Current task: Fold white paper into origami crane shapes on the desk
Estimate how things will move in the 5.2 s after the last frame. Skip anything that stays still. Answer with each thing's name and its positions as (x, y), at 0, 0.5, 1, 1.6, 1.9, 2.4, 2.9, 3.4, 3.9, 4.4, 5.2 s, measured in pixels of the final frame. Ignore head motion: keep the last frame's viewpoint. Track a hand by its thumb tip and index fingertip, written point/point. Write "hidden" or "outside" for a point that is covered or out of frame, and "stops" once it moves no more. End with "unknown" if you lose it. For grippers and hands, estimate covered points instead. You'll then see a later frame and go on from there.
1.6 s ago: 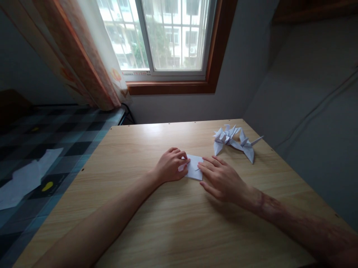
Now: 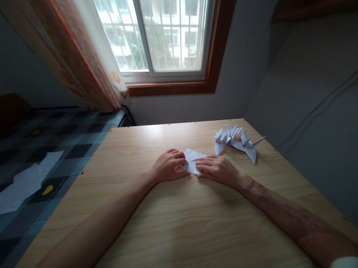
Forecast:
left hand: (190, 174)/(187, 166) (190, 168)/(187, 169) (185, 167)/(183, 168) (181, 167)/(181, 169) (178, 168)/(182, 170) (188, 164)/(190, 163) (190, 166)/(197, 161) (189, 166)/(197, 161) (190, 166)/(195, 163) (192, 164)/(189, 166) (191, 163)/(193, 162)
right hand: (198, 175)/(196, 172) (201, 163)/(202, 167) (199, 163)/(203, 167) (199, 162)/(203, 165) (199, 162)/(203, 165) (199, 162)/(203, 164) (201, 162)/(204, 164) stops

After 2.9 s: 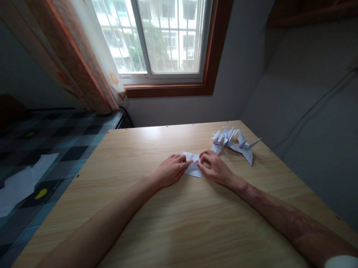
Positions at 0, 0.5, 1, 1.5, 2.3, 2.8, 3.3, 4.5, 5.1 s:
folded white paper: (192, 165) (192, 165) (192, 164) (192, 164) (193, 164) (191, 165) (189, 170) stops
left hand: (188, 168)/(194, 162) (186, 168)/(194, 163) (187, 168)/(193, 164) (190, 166)/(187, 168) (189, 165)/(190, 163) (188, 165)/(190, 165) (184, 164)/(183, 162) (177, 160)/(181, 161) (183, 160)/(181, 160)
right hand: (198, 164)/(202, 166) (198, 164)/(201, 167) (201, 163)/(202, 165) (200, 164)/(201, 166) (201, 164)/(201, 165) (199, 167)/(194, 166) (195, 181)/(194, 176) stops

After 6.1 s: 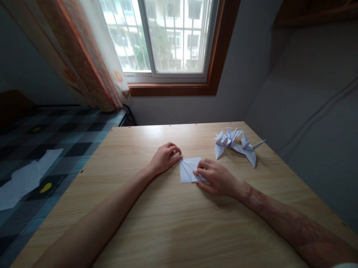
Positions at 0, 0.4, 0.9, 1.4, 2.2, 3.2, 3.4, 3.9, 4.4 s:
folded white paper: (190, 170) (190, 169) (194, 168) (195, 168) (195, 168) (190, 159) (196, 155) (198, 163) (201, 169)
left hand: (182, 157)/(181, 156) (185, 160)/(182, 162) (192, 172)/(194, 163) (192, 173)/(196, 159) (187, 172)/(195, 170) (187, 167)/(185, 169) (184, 154)/(185, 156) (195, 166)/(193, 168) (194, 171)/(200, 168)
right hand: (198, 183)/(195, 177) (197, 180)/(194, 175) (200, 174)/(196, 174) (202, 168)/(197, 167) (203, 165)/(199, 159) (202, 172)/(196, 157) (201, 165)/(201, 155) (204, 160)/(203, 155) (202, 165)/(202, 155)

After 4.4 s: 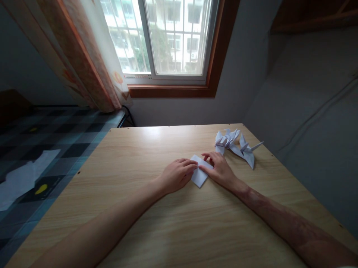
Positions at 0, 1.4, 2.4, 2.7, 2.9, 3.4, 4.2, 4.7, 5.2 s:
left hand: (193, 173)/(198, 169) (190, 170)/(192, 161) (189, 163)/(187, 163) (187, 159)/(185, 157) (186, 157)/(184, 155) (186, 158)/(184, 154) (191, 168)/(191, 162) (190, 167)/(189, 158) (186, 164)/(187, 162)
right hand: (200, 166)/(201, 157) (201, 173)/(190, 161) (202, 166)/(194, 166) (202, 166)/(199, 166) (201, 167)/(199, 167) (204, 166)/(199, 164) (203, 172)/(190, 162) stops

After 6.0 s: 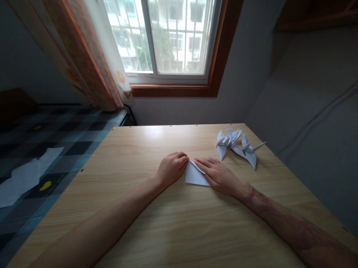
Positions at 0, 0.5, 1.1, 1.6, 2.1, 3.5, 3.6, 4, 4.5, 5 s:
folded white paper: (195, 174) (195, 174) (194, 173) (195, 175) (194, 176) (194, 179) (195, 179) (194, 178) (192, 179) (191, 180)
left hand: (188, 161)/(190, 163) (188, 165)/(189, 166) (187, 162)/(189, 162) (186, 161)/(187, 163) (187, 159)/(187, 161) (197, 159)/(194, 164) (197, 159)/(195, 165) (200, 163)/(197, 166) (198, 159)/(195, 165) (196, 156)/(194, 164)
right hand: (203, 174)/(192, 162) (201, 179)/(193, 162) (200, 181)/(193, 161) (200, 180)/(192, 162) (201, 168)/(190, 163) (198, 171)/(200, 173) (198, 171)/(200, 173) (197, 170)/(200, 174) (194, 176)/(205, 182) (194, 177)/(207, 183)

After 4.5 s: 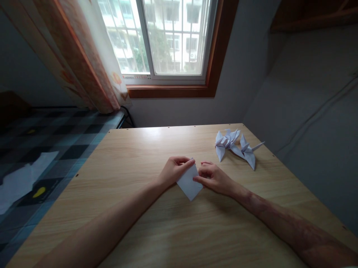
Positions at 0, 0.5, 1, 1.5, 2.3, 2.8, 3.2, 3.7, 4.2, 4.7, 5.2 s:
folded white paper: (190, 182) (190, 183) (191, 172) (189, 169) (189, 168) (190, 169) (190, 170) (191, 173) (188, 173) (188, 175) (187, 177)
left hand: (196, 161)/(194, 167) (194, 158)/(193, 166) (195, 161)/(192, 169) (193, 159)/(188, 166) (194, 163)/(191, 164) (194, 163)/(191, 165) (196, 167)/(193, 165) (198, 169)/(192, 168) (193, 162)/(187, 167) (193, 161)/(189, 168) (184, 152)/(184, 156)
right hand: (193, 179)/(204, 184) (193, 180)/(206, 186) (197, 171)/(206, 184) (195, 176)/(204, 185) (198, 171)/(208, 184) (201, 168)/(209, 184) (198, 170)/(208, 183) (196, 172)/(206, 182) (196, 175)/(208, 182) (197, 174)/(209, 182) (198, 177)/(209, 184)

